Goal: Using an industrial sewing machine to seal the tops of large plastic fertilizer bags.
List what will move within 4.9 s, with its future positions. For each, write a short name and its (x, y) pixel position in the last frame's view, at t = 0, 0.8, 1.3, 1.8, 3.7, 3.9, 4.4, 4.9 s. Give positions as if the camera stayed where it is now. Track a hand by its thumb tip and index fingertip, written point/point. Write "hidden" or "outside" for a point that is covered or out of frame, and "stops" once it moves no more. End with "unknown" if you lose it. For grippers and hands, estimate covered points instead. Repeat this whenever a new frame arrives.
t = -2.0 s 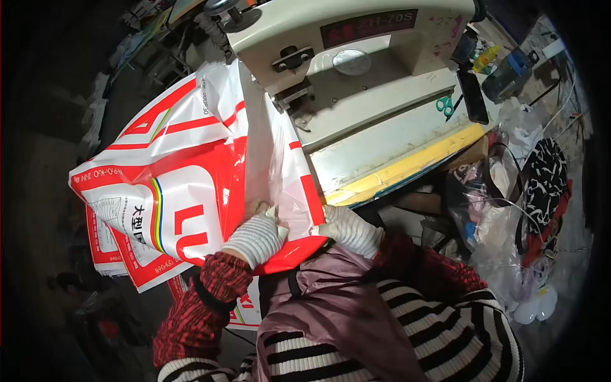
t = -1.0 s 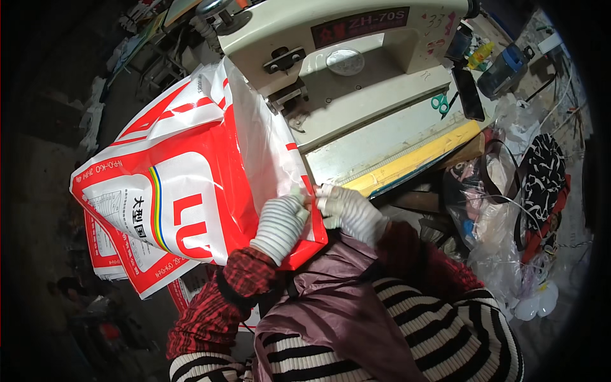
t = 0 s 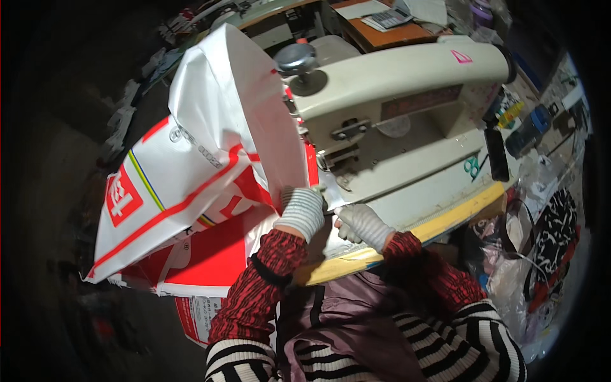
red and white LUXI fertilizer bag: (196, 167) (171, 204) (177, 247) (195, 290) (183, 351) stops
left hand: (319, 210)/(317, 203) (128, 245)/(151, 237) (168, 316)/(168, 311) (249, 363)/(254, 358) (252, 365)/(252, 366) (176, 337)/(178, 332) (149, 294)/(152, 284) (141, 270)/(143, 263)
right hand: (333, 213)/(335, 225) (313, 200)/(305, 197) (303, 326)/(306, 318) (308, 213)/(308, 208) (273, 309)/(272, 305) (260, 328)/(258, 325) (216, 364)/(207, 345) (235, 363)/(226, 351)

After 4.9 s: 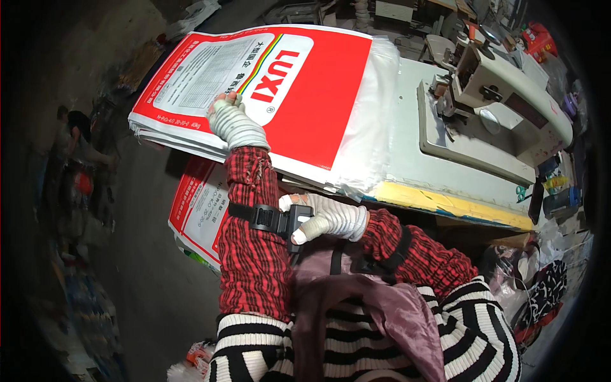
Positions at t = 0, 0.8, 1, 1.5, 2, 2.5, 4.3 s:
left hand: (216, 97)/(221, 95) (274, 98)/(280, 96) (287, 89)/(293, 86) (351, 92)/(352, 93) (391, 119)/(393, 124) (426, 218)/(422, 190) (355, 108)/(350, 108)
right hand: (294, 240)/(281, 223) (309, 230)/(301, 231) (318, 230)/(313, 230) (334, 216)/(321, 205) (421, 118)/(398, 121) (423, 107)/(403, 106) (393, 116)/(387, 118)

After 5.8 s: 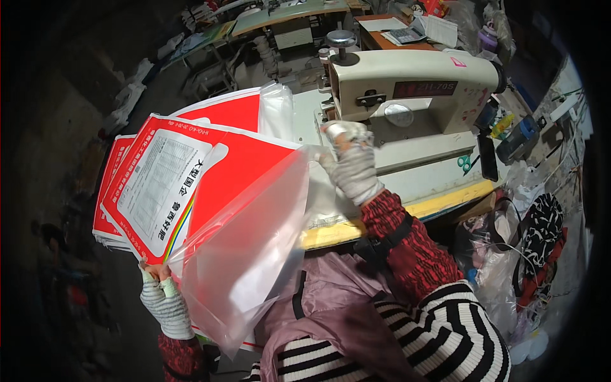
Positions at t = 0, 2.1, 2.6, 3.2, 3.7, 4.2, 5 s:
red and white LUXI fertilizer bag: (205, 205) (192, 219) (250, 158) (283, 168) (279, 145) (288, 171) (279, 153)
left hand: (162, 268)/(166, 267) (73, 244)/(83, 240) (294, 87)/(294, 89) (331, 139)/(334, 140) (336, 199)/(331, 193) (353, 272)/(352, 249) (338, 254)/(347, 242)
right hand: (325, 150)/(334, 135) (313, 238)/(312, 233) (351, 241)/(339, 236) (385, 275)/(392, 246) (344, 193)/(348, 182) (349, 196)/(349, 177) (352, 209)/(352, 191)

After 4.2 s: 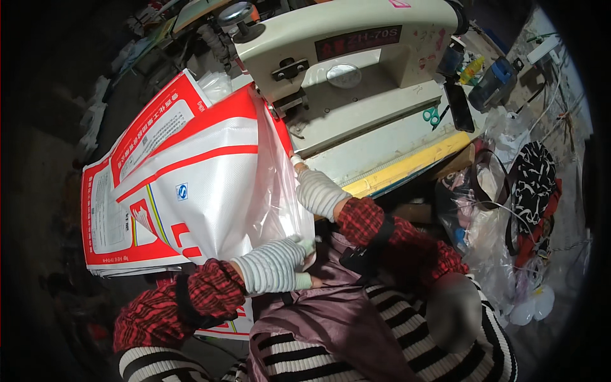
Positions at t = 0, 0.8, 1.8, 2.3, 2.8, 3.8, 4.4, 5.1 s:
red and white LUXI fertilizer bag: (210, 181) (199, 165) (197, 177) (198, 153) (192, 169) (179, 173) (205, 172) (198, 166)
left hand: (312, 272)/(308, 244) (289, 257)/(298, 240) (299, 277)/(293, 266) (284, 235)/(281, 232) (313, 269)/(310, 264) (301, 278)/(299, 272) (335, 279)/(329, 271) (320, 252)/(317, 244)
right hand: (299, 181)/(296, 158) (305, 194)/(302, 173) (276, 175)/(274, 158) (289, 159)/(294, 137) (288, 43)/(287, 10) (230, 33)/(244, 10) (300, 187)/(304, 170) (293, 167)/(294, 142)

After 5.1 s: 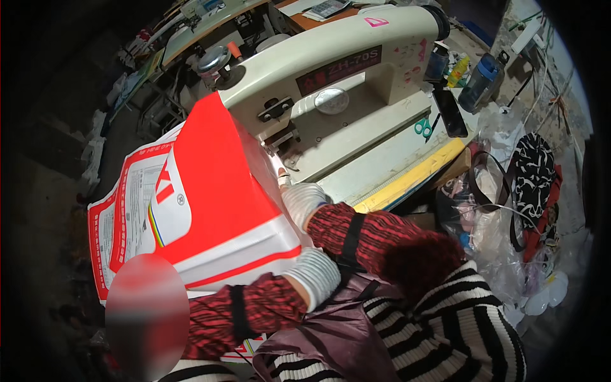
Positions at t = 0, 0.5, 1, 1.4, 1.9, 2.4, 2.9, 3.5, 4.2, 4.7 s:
red and white LUXI fertilizer bag: (200, 205) (201, 201) (196, 198) (185, 201) (192, 204) (190, 208) (199, 212) (194, 204) (137, 191) (94, 258)
left hand: (325, 278)/(322, 271) (302, 280)/(298, 269) (252, 194)/(260, 192) (311, 298)/(311, 295) (248, 193)/(248, 183) (281, 234)/(271, 204) (296, 225)/(296, 217) (317, 267)/(314, 258) (281, 215)/(279, 213) (85, 233)/(83, 227)
right hand: (292, 197)/(291, 172) (295, 192)/(289, 164) (304, 226)/(298, 202) (296, 196)/(290, 170) (302, 243)/(294, 234) (313, 251)/(309, 245) (313, 231)/(303, 223) (299, 218)/(304, 213) (240, 168)/(238, 153) (254, 188)/(251, 177)

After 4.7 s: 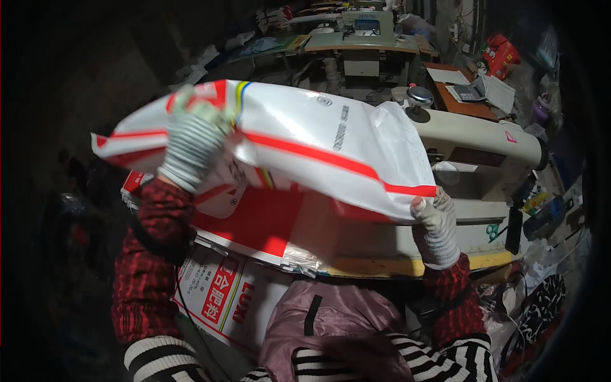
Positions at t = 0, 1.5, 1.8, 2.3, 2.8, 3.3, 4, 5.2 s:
red and white LUXI fertilizer bag: (272, 148) (211, 302) (236, 286) (182, 282) stops
red and white LUXI fertilizer bag: (234, 210) (234, 210) (234, 210) (234, 210) (257, 153) (251, 154) (276, 207) (189, 240)
left hand: (219, 123)/(223, 117) (238, 378)/(234, 380) (244, 352)/(240, 354) (199, 237)/(186, 228) (323, 192)/(317, 191) (272, 178)/(272, 182) (210, 261)/(208, 264) (243, 299)/(236, 280)
right hand: (411, 198)/(403, 190) (282, 289)/(284, 293) (299, 278)/(303, 282) (303, 259)/(302, 264) (346, 195)/(341, 199) (323, 202)/(328, 210) (350, 209)/(350, 206) (313, 204)/(310, 202)

